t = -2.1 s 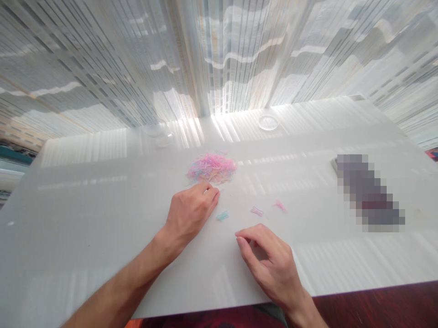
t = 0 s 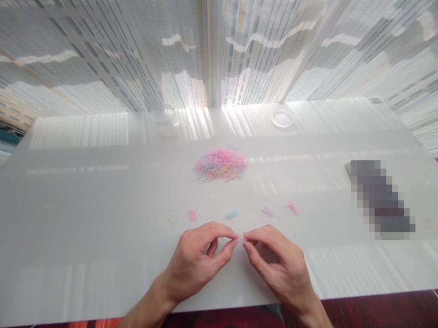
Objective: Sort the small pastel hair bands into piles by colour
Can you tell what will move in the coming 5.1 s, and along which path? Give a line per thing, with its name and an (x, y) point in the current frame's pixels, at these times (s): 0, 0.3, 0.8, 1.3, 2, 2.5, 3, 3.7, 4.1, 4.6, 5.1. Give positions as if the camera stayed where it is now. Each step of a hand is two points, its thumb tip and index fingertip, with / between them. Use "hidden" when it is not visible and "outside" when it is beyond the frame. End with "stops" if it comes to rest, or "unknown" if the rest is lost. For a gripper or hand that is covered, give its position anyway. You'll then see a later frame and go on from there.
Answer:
small purple hair band: (241, 238) (242, 237) (242, 237) (265, 227) (269, 212) (266, 210) hidden hidden hidden hidden hidden
left hand: (232, 240)/(238, 239) (232, 241)/(238, 240) (231, 241)/(237, 240) (229, 243)/(236, 236) (230, 243)/(237, 239) (232, 246)/(238, 245) (205, 193)/(207, 192) (218, 159)/(220, 162) (214, 150)/(214, 153) (218, 153)/(220, 158) (215, 151)/(217, 157)
right hand: (249, 243)/(245, 241) (249, 241)/(246, 241) (250, 241)/(247, 242) (270, 230)/(266, 229) (277, 218)/(273, 214) (273, 214)/(268, 210) (277, 226)/(272, 223) (285, 235)/(274, 234) (254, 168)/(244, 165) (227, 150)/(225, 159) (226, 154)/(229, 163)

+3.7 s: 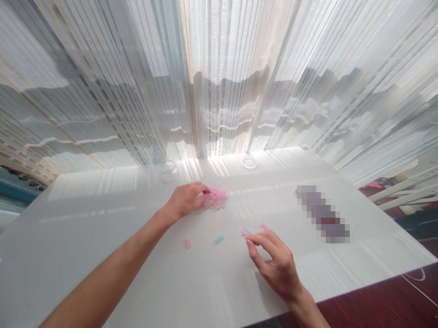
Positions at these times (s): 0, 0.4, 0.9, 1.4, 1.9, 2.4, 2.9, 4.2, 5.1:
left hand: (207, 194)/(208, 196) (203, 188)/(203, 190) (206, 190)/(208, 193) (204, 188)/(206, 193) (206, 189)/(208, 191) (207, 189)/(210, 192) (208, 187)/(209, 189) (205, 189)/(207, 187) (204, 203)/(205, 210)
right hand: (253, 241)/(245, 241) (227, 197)/(222, 196) (211, 187)/(210, 193) (211, 190)/(213, 196) (209, 190)/(211, 196) (208, 191)/(210, 195) (208, 186)/(210, 193) (214, 185)/(214, 191) (216, 188)/(216, 193)

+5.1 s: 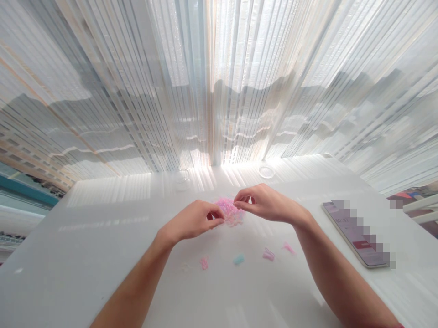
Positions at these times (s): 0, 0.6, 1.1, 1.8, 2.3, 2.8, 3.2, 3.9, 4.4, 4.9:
small purple hair band: (233, 204) (251, 253) (242, 285) (239, 294) (239, 296) (240, 295) (240, 295) (239, 294) (272, 262) (269, 257)
left hand: (223, 220)/(223, 227) (234, 251)/(232, 258) (234, 300)/(237, 297) (233, 298)/(237, 297) stops
right hand: (237, 204)/(236, 210) (255, 253)/(252, 262) (251, 293)/(245, 294) (249, 297)/(243, 297) (250, 297)/(245, 298) (250, 299)/(244, 295) (250, 302)/(245, 299) (249, 299)/(244, 301) (279, 268)/(276, 266) (275, 266)/(272, 262)

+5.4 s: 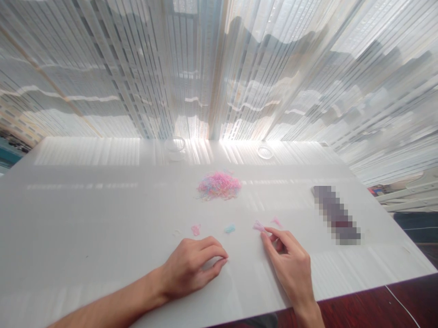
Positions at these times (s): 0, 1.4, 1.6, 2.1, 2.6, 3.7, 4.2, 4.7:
right hand: (266, 235)/(264, 232) (234, 259)/(230, 260) (234, 258)/(230, 261) (239, 260)/(235, 261) (237, 263)/(234, 257) (237, 260)/(233, 262) (235, 262)/(229, 263) (234, 263)/(230, 264)

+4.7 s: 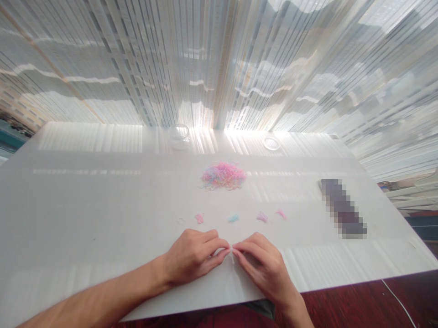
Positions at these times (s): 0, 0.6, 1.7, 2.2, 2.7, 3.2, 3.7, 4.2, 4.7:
small pink hair band: (231, 248) (231, 246) (199, 214) (201, 215) hidden hidden hidden hidden hidden
small pale yellow hair band: (233, 258) (232, 261) (225, 244) (225, 244) (225, 244) (228, 245) (229, 248) stops
left hand: (225, 249)/(227, 250) (225, 247)/(227, 248) (194, 214)/(198, 215) (195, 215)/(200, 214) (222, 250)/(219, 244) (225, 247)/(222, 250) (225, 248)/(226, 247) (225, 246)/(226, 249) (227, 247)/(226, 251)

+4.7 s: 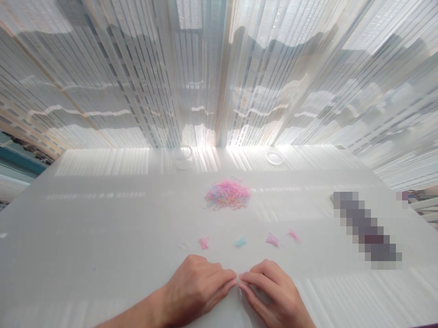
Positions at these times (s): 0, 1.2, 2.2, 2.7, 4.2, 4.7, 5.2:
small pale yellow hair band: (238, 282) (241, 288) (186, 243) stops
left hand: (233, 280)/(233, 284) (235, 281)/(234, 286) (182, 242)/(183, 246) (181, 247)/(182, 244) (215, 193)/(218, 192) (225, 198)/(229, 192) (224, 192)/(225, 193)
right hand: (248, 282)/(242, 280) (248, 282)/(243, 282) (250, 283)/(244, 285) (250, 280)/(244, 283) (255, 232)/(248, 229) (238, 193)/(233, 193) (245, 192)/(241, 190)

